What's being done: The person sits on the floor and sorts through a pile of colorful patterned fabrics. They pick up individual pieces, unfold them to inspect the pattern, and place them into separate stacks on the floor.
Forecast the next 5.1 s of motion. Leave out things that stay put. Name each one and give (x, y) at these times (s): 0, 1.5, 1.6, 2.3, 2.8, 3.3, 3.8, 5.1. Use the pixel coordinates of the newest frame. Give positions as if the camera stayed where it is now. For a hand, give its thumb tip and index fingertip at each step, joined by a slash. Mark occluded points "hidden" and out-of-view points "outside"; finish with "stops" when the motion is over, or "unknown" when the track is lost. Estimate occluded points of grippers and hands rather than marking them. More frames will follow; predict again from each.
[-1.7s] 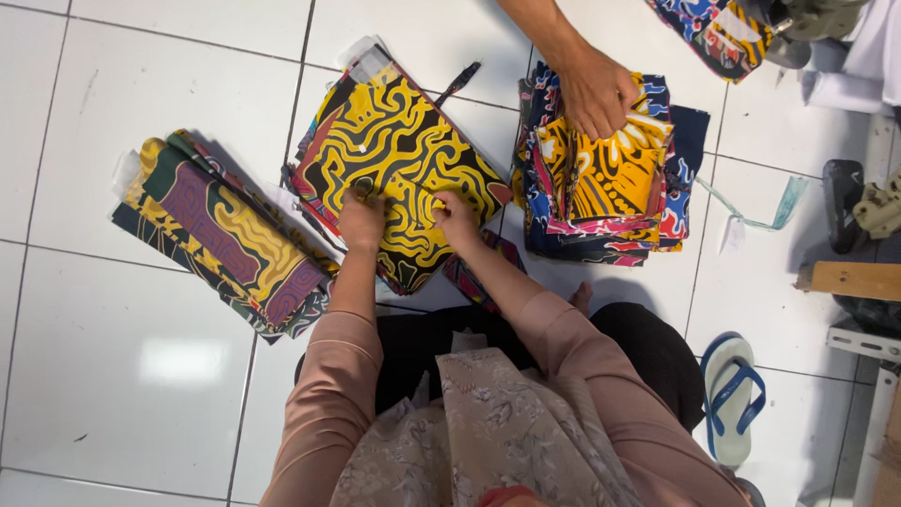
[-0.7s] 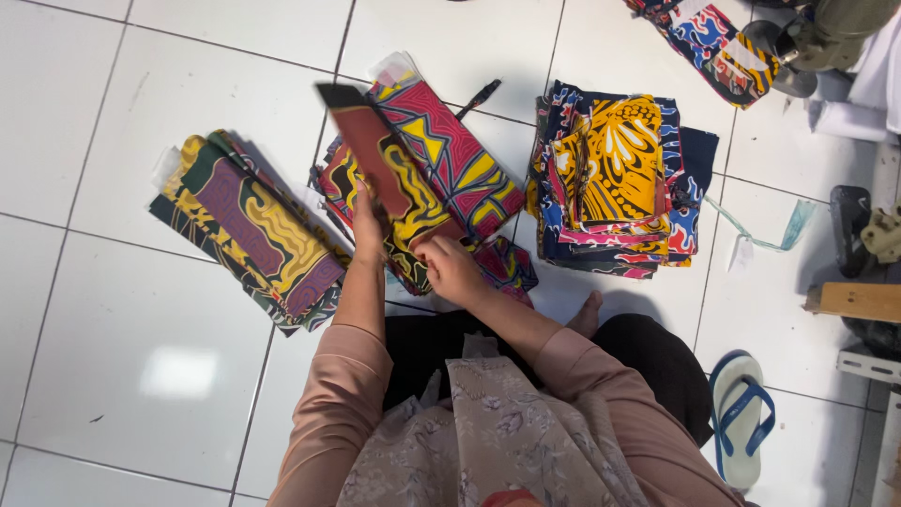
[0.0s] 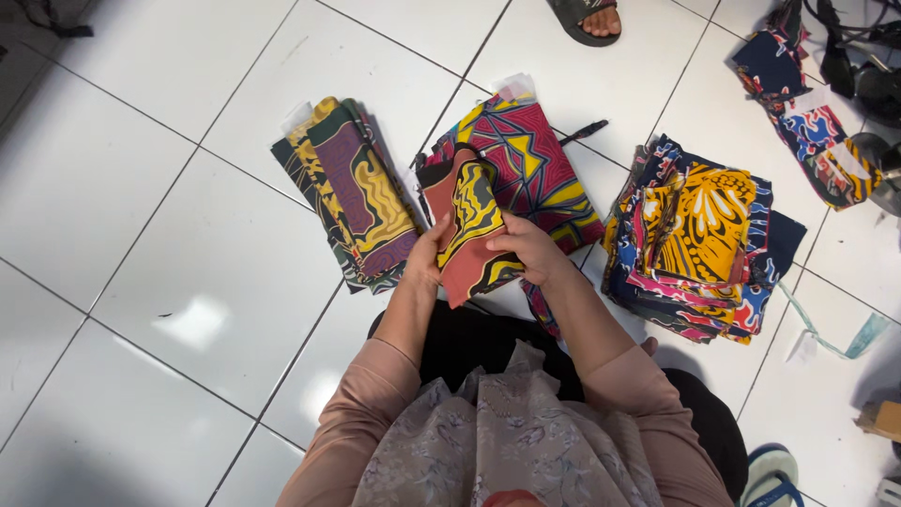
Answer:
large yellow and black wavy-patterned fabric: (467, 225) (377, 170) stops
large pink and yellow geometric fabric: (532, 162) (532, 162) (532, 162) (532, 162) (532, 162) (532, 162) (509, 165) (452, 201)
small pink patterned fabric piece: (541, 303) (538, 261) (536, 260) (543, 252) (522, 198) (482, 204) (488, 201) hidden
left hand: (447, 214)/(457, 213) (498, 262)/(509, 258) (502, 266)/(507, 259) (528, 240)/(520, 234) (489, 196)/(497, 190) (458, 191)/(433, 187) (467, 197)/(444, 168) (433, 182)/(425, 164)
right hand: (489, 246)/(474, 215) (532, 292)/(528, 285) (534, 288)/(528, 282) (544, 273)/(560, 250) (533, 222)/(539, 216) (495, 216)/(501, 210) (569, 221)/(582, 213) (475, 215)/(466, 159)

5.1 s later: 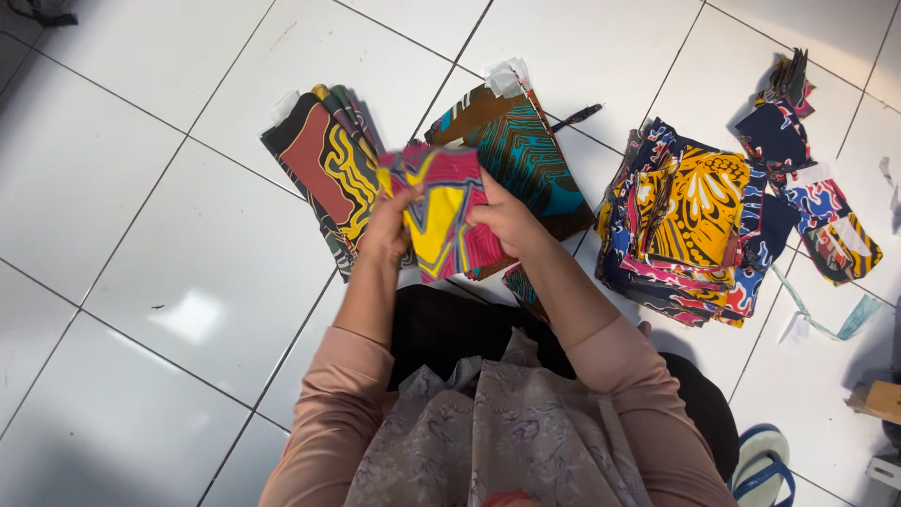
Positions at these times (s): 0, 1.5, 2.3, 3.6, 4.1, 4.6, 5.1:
large pink and yellow geometric fabric: (441, 211) (360, 184) stops
large teal, brown and white patterned fabric: (524, 158) (524, 158) (524, 158) (524, 158) (496, 165) stops
small brown and teal fabric piece: (522, 287) (535, 263) (540, 267) (486, 207) (497, 207) stops
left hand: (424, 185)/(416, 165) (497, 263)/(498, 251) (515, 263)/(516, 256) (459, 210)/(447, 200) (484, 227)/(485, 211) (475, 214)/(458, 201) (478, 209)/(469, 198)
right hand: (468, 219)/(458, 161) (530, 296)/(529, 293) (551, 287)/(549, 287) (493, 202)/(495, 183) (570, 226)/(583, 207) (576, 220)/(579, 218) (581, 226)/(586, 217)

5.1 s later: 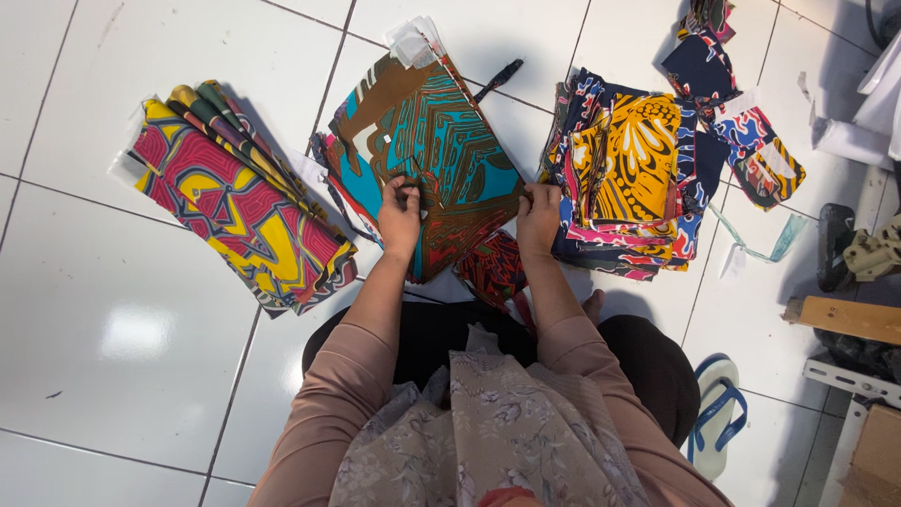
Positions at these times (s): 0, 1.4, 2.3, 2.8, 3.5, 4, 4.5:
large teal, brown and white patterned fabric: (422, 155) (422, 155) (382, 162) (404, 183) (417, 213) (259, 177) (285, 201)
small red and black fabric piece: (490, 268) (490, 268) (490, 268) (490, 268) (490, 268) (490, 268) (491, 243)
left hand: (415, 192)/(404, 181) (427, 194)/(419, 178) (380, 186)/(358, 181) (394, 202)/(384, 197) (413, 191)/(427, 193) (256, 160)/(224, 133) (389, 196)/(376, 179)
right hand: (525, 198)/(528, 189) (520, 198)/(532, 192) (411, 248)/(423, 234) (433, 202)/(430, 184) (462, 238)/(448, 208) (454, 206)/(453, 164) (472, 273)/(482, 261)

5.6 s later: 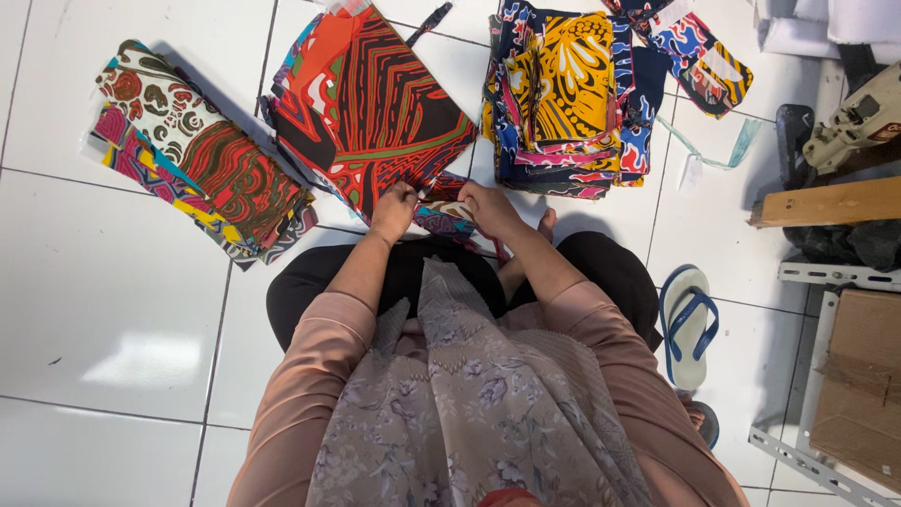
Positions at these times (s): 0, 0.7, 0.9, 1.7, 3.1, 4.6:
large red and black patterned fabric: (369, 113) (369, 113) (369, 113) (369, 113) (354, 130) (372, 129)
small red and black fabric piece: (443, 194) (398, 123) (383, 170) (390, 161) (397, 146) (397, 146)
small brown and white fabric piece: (450, 210) (406, 140) (397, 159) (381, 167) (341, 349) (338, 332)
left hand: (415, 196)/(414, 195) (363, 133)/(351, 116) (360, 172)/(355, 164) (378, 166)/(380, 174) (316, 377)/(320, 348) (314, 341)/(322, 335)
right hand: (467, 202)/(463, 200) (429, 158)/(430, 150) (415, 160)/(412, 159) (395, 187)/(394, 188) (428, 149)/(441, 121) (481, 146)/(484, 145)

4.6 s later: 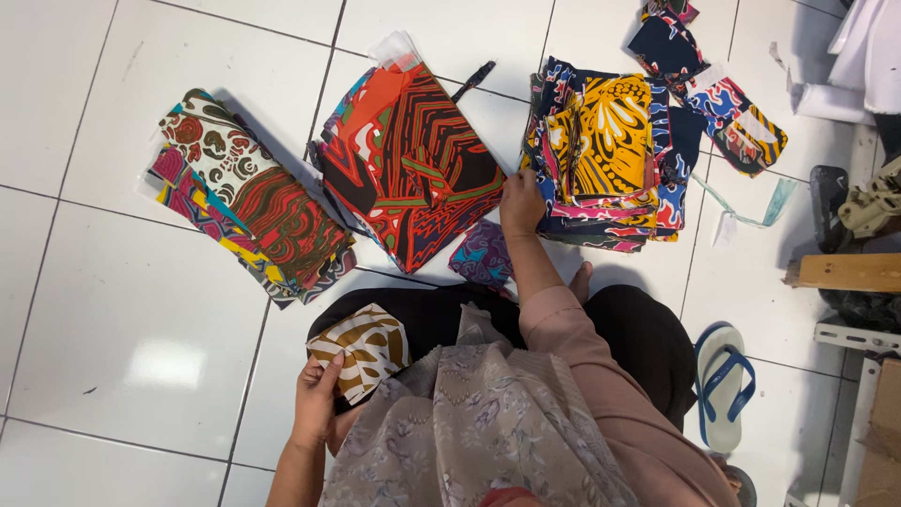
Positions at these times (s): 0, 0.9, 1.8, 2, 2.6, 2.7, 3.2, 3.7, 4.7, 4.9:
large red and black patterned fabric: (411, 162) (379, 202) (230, 206) (240, 204) (233, 199) stops
large brown fabric with white swirls: hidden (408, 162) (408, 162) (408, 162) (408, 162) (408, 162) (408, 162) (408, 162) (401, 165) (386, 170)
small brown and white fabric piece: (359, 352) (373, 356) (373, 356) (373, 356) (400, 212) (407, 204) (408, 197) (407, 198) (407, 200) hidden
left hand: (338, 356)/(345, 351) (351, 263)/(351, 257) (253, 238)/(227, 224) (252, 258)/(227, 252) (377, 220)/(377, 204) (391, 198)/(389, 182) (377, 190)/(381, 189) (394, 198)/(384, 190) (378, 184)/(378, 181) (346, 187)/(359, 181)
right hand: (507, 183)/(510, 182) (409, 228)/(404, 218) (317, 238)/(315, 214) (332, 278)/(340, 259) (399, 216)/(407, 175) (408, 235)/(419, 189) (423, 201)/(425, 191) (424, 189)/(427, 174) (439, 225)/(441, 223) (397, 275)/(401, 270)

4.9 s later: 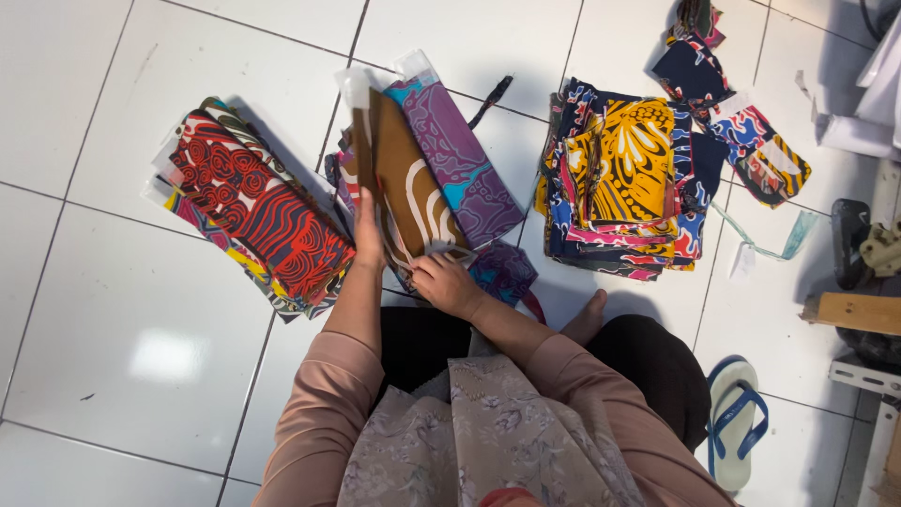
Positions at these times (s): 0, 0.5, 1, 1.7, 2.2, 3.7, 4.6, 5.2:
large brown fabric with white swirls: (408, 180) (400, 180) (404, 192) (404, 197) (379, 212) (271, 194) stops
small purple and turquoise fabric piece: (503, 270) (503, 270) (503, 270) (503, 270) (503, 270) (496, 259) (498, 259) (491, 256)
left hand: (367, 195)/(380, 190) (389, 212)/(388, 213) (377, 211)/(350, 189) (386, 206)/(363, 188) (347, 203)/(300, 174) (464, 263)/(451, 255) (470, 265)/(462, 261) (455, 233)/(452, 231)
right hand: (414, 285)/(418, 280) (418, 240)/(429, 214) (426, 241)/(428, 230) (438, 232)/(432, 220) (404, 231)/(384, 168) (493, 283)/(490, 271) (476, 288)/(488, 269) (501, 251)/(506, 250)

